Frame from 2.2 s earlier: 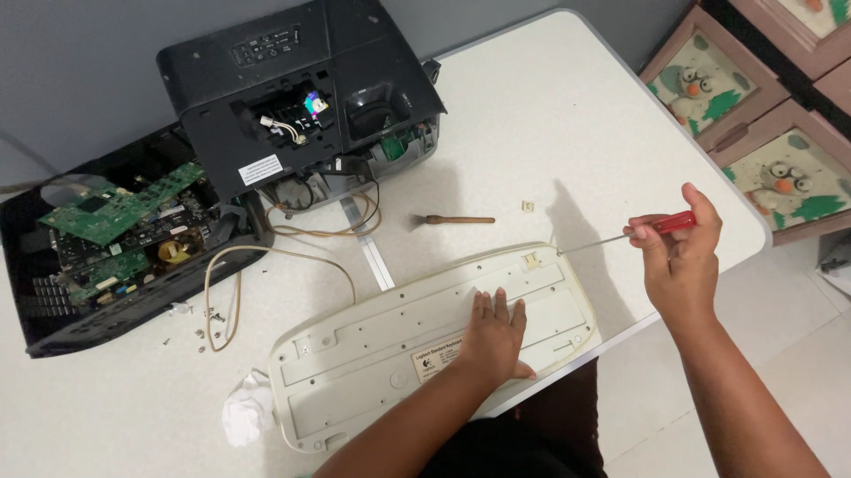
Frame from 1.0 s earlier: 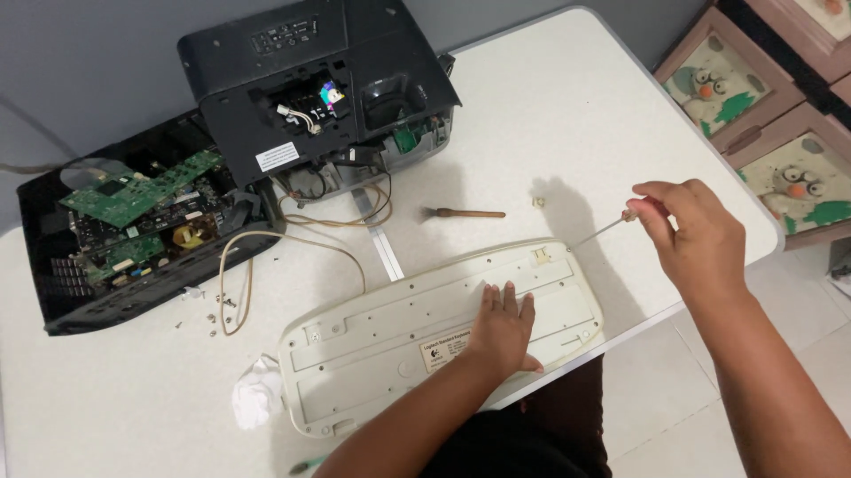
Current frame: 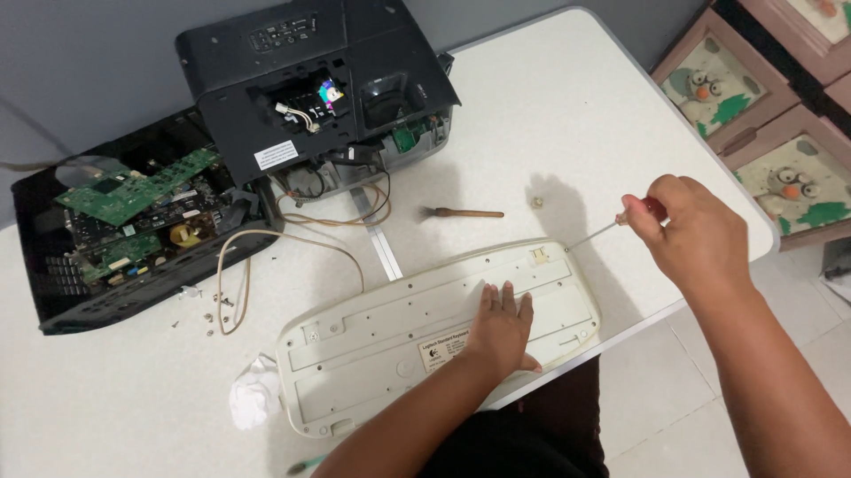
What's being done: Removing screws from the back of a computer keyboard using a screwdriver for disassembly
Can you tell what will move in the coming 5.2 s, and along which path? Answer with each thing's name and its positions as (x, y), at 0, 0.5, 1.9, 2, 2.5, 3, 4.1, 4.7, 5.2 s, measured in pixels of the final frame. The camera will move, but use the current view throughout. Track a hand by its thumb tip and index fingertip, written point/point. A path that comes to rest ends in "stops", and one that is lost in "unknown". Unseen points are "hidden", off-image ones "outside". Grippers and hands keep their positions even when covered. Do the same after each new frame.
red-handled screwdriver: (620, 222) (614, 224) (614, 223) (609, 221) (615, 221) (611, 222) (628, 203) (615, 222) (614, 222)
right hand: (632, 200)/(654, 219) (629, 214)/(616, 194) (623, 213)/(627, 179) (619, 215)/(617, 180) (625, 209)/(633, 206) (622, 202)/(616, 194) (678, 170)/(653, 176) (639, 219)/(624, 208) (635, 219)/(625, 199)

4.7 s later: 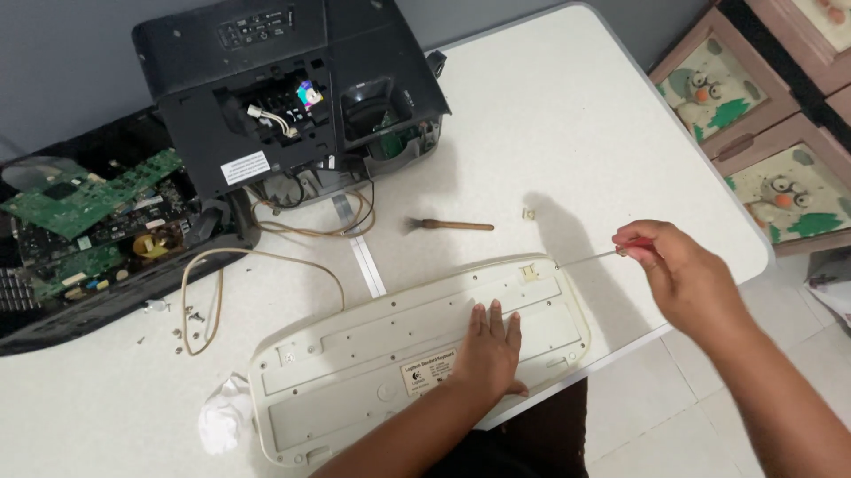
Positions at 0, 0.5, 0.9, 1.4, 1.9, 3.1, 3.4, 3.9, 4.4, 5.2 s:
red-handled screwdriver: (612, 252) (611, 255) (616, 252) (610, 258) (609, 246) (606, 254) (614, 251) (649, 309) (671, 346) (654, 350)
white Logitech keyboard: (419, 361) (419, 361) (419, 361) (419, 361) (419, 361) (419, 361) (419, 361) (419, 361) (428, 358) (445, 328)
left hand: (529, 396)/(517, 315) (531, 394)/(519, 313) (530, 394)/(519, 312) (531, 394)/(518, 313) (530, 393)/(519, 310) (530, 394)/(518, 313) (529, 393)/(518, 312) (522, 388)/(510, 323) (242, 392)/(240, 371) (268, 360)/(257, 347)
right hand: (637, 251)/(622, 237) (634, 254)/(623, 230) (629, 241)/(639, 221) (628, 261)/(623, 239) (622, 239)/(633, 217) (623, 250)/(621, 233) (629, 240)/(644, 230) unknown

